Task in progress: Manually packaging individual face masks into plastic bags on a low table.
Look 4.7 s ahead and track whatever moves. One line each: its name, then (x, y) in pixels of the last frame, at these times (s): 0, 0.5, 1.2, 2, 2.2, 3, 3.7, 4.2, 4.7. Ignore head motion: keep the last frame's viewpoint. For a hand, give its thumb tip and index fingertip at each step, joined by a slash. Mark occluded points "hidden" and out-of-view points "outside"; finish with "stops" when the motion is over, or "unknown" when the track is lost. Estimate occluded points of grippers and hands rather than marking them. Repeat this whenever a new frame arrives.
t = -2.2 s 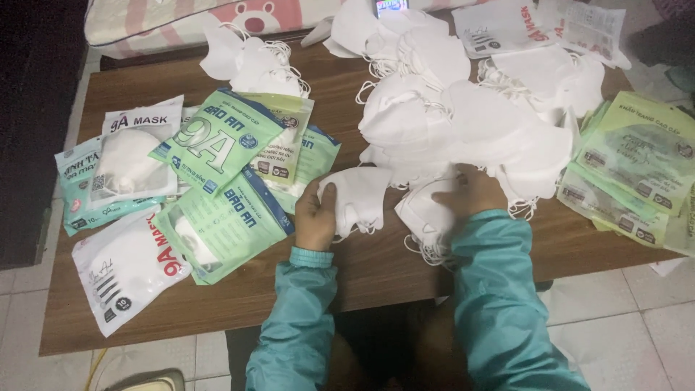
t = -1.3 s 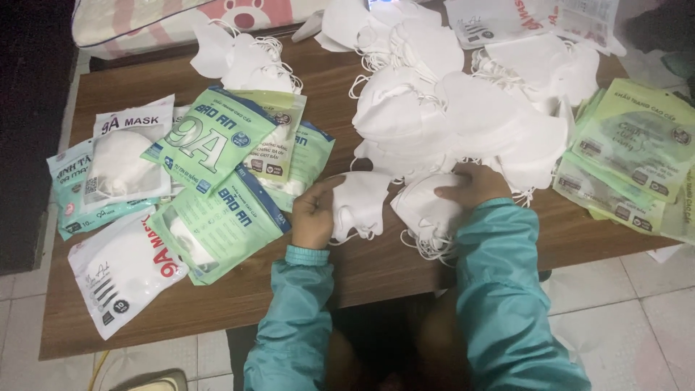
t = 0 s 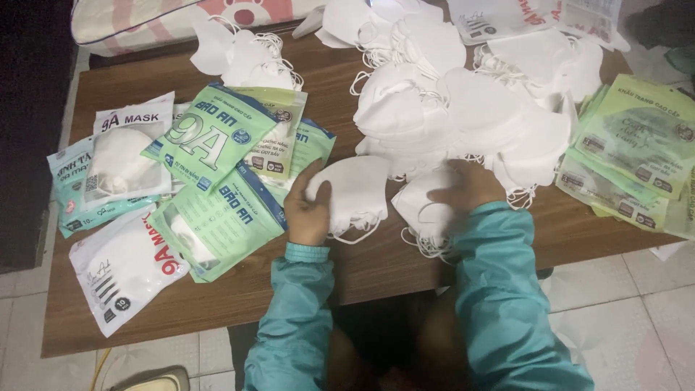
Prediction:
stack of white face masks: (354, 198) (356, 196) (358, 196) (352, 194) (352, 194) (352, 197) (353, 195) (360, 210) (361, 198)
white folded face mask: (424, 202) (424, 202) (424, 199) (424, 190) (441, 175) (354, 178) hidden hidden hidden
white folded face mask: hidden hidden hidden hidden hidden (423, 205) (421, 192) (385, 193) hidden
left hand: (325, 181)/(319, 161) (326, 183)/(330, 171) (328, 184)/(332, 174) (326, 179)/(329, 172) (326, 179)/(329, 172) (322, 180)/(322, 173) (324, 183)/(329, 173) (355, 182)/(351, 181) (332, 184)/(331, 180)
right hand: (428, 196)/(451, 165) (449, 189)/(451, 175) (442, 183)/(449, 153) (444, 168)/(450, 156) (464, 150)/(471, 142) (429, 198)/(448, 168) (444, 170)/(451, 135) (408, 172)/(409, 150) (440, 202)/(455, 178)

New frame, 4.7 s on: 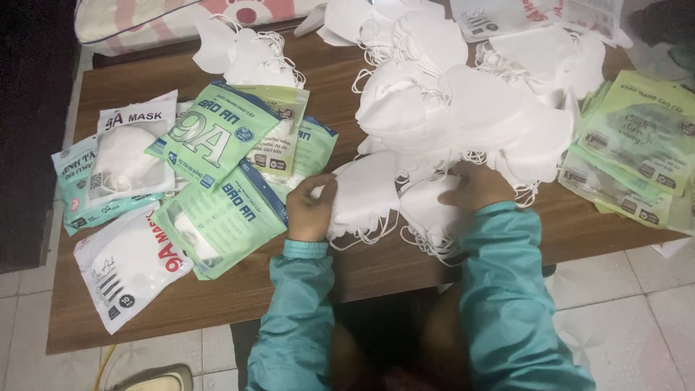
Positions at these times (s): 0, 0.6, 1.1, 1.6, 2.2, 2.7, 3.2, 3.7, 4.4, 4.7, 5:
stack of white face masks: (362, 195) (361, 197) (365, 210) (356, 191) (357, 190) (358, 192) (368, 207) (382, 201) (381, 199) (378, 201) (367, 196)
white folded face mask: (430, 204) (431, 197) (382, 192) hidden hidden hidden hidden hidden hidden hidden hidden
white folded face mask: hidden hidden hidden (427, 206) (427, 203) (437, 183) (396, 178) hidden hidden hidden hidden
left hand: (333, 182)/(331, 177) (334, 182)/(334, 178) (362, 188)/(356, 187) (326, 182)/(319, 175) (330, 184)/(326, 177) (331, 181)/(327, 170) (346, 185)/(350, 171) (340, 177)/(350, 186) (341, 180)/(347, 184) (347, 181)/(348, 184) (334, 180)/(336, 180)
right hand: (441, 199)/(456, 174) (448, 185)/(457, 165) (386, 185)/(396, 172) (434, 200)/(455, 171) (442, 199)/(456, 177) (457, 162)/(462, 149) (428, 157)/(430, 153) (414, 158)/(419, 156) (420, 148)/(425, 157) (405, 169)/(410, 160) (433, 215)/(449, 177)

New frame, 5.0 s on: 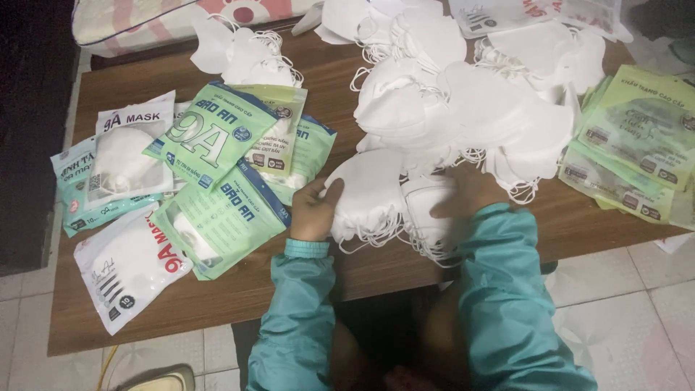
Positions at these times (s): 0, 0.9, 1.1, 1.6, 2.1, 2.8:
stack of white face masks: (366, 194) (376, 199) (375, 199) (369, 194) (377, 208) (359, 217)
white folded face mask: hidden (457, 185) (456, 186) (451, 175) (395, 198) hidden
left hand: (332, 179)/(335, 179) (351, 184)/(351, 182) (352, 177)/(347, 174) (334, 176)/(338, 170) (365, 182)/(369, 180) (313, 175)/(310, 167)
right hand: (433, 213)/(449, 175) (478, 172)/(478, 155) (480, 169)/(473, 160) (477, 152)/(475, 149) (413, 169)/(413, 164) (363, 217)/(372, 188)

